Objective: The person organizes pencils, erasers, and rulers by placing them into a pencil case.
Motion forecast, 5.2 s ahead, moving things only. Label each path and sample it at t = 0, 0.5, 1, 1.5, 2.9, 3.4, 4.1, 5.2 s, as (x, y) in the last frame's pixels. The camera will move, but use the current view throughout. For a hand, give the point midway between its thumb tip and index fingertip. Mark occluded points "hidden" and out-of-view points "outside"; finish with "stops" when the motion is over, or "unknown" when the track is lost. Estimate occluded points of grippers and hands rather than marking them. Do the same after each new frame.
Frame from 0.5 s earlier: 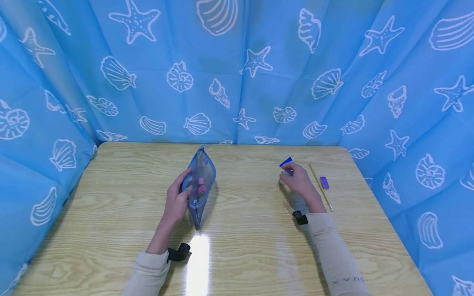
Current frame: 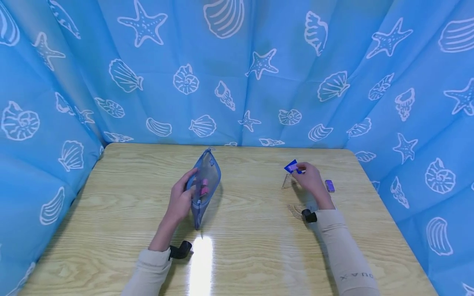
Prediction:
light purple eraser: (293, 167) (294, 167) (293, 166) (290, 166) (278, 174) (267, 175) (247, 176) (221, 177)
right hand: (296, 168) (299, 163) (294, 168) (292, 166) (280, 174) (270, 175) (251, 176) (225, 177)

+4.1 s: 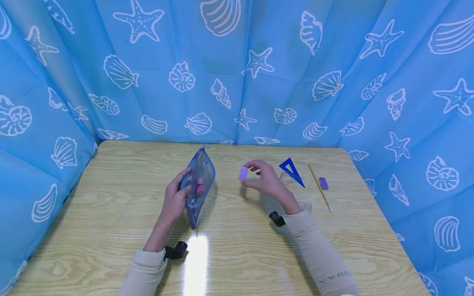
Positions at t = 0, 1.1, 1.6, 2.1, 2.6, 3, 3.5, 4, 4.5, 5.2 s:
light purple eraser: (243, 173) (216, 174) (207, 176) (202, 179) (200, 182) (200, 196) stops
right hand: (247, 173) (221, 175) (212, 176) (209, 180) (206, 183) (220, 176) (243, 180) (262, 180) (281, 179) (288, 174)

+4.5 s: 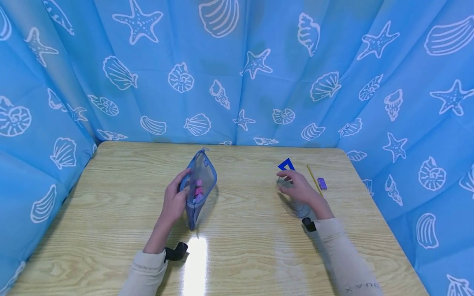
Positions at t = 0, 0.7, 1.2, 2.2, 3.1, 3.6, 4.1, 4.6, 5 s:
clear triangle ruler: (282, 182) (280, 177) (278, 177) (275, 177) (272, 178) (268, 180) (260, 181) (253, 182) (249, 183)
right hand: (280, 180) (286, 174) (287, 175) (284, 175) (281, 174) (276, 176) (269, 178) (261, 177) (256, 176)

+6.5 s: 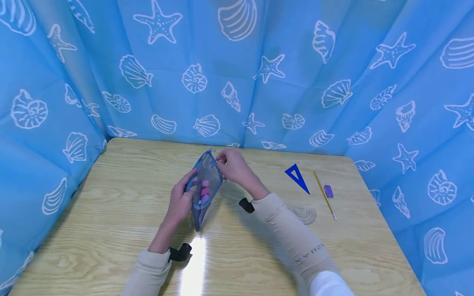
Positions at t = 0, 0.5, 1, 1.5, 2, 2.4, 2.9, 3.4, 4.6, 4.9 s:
clear triangle ruler: (211, 169) (206, 171) (203, 178) hidden hidden hidden hidden hidden hidden hidden
right hand: (222, 160) (216, 163) (212, 169) (238, 173) (264, 180) (281, 174) (295, 168) (295, 173) stops

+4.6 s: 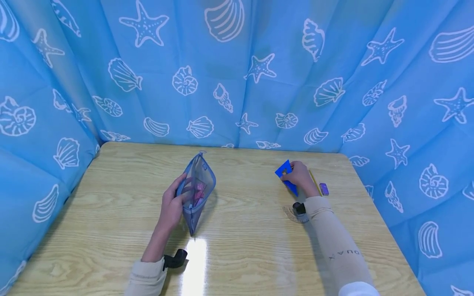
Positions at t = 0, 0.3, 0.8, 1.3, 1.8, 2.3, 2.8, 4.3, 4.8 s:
blue triangle ruler: (287, 175) (286, 175) (282, 178) (278, 175) (279, 175) (279, 175) (278, 176) (251, 177) (231, 168)
right hand: (287, 173) (287, 172) (284, 169) (283, 166) (284, 164) (284, 165) (283, 166) (257, 166) (237, 156)

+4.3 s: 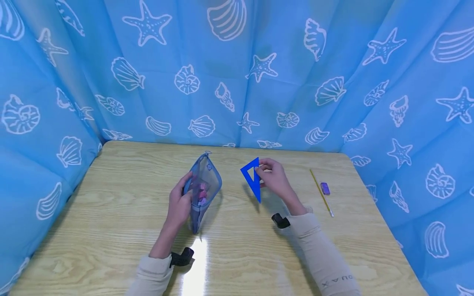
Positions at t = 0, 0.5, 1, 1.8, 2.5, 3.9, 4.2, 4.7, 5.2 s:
blue triangle ruler: (253, 176) (232, 167) (220, 167) (214, 166) (212, 167) (202, 184) stops
right hand: (258, 165) (238, 155) (227, 155) (222, 153) (220, 155) (227, 180) (240, 191) (274, 202) (294, 210)

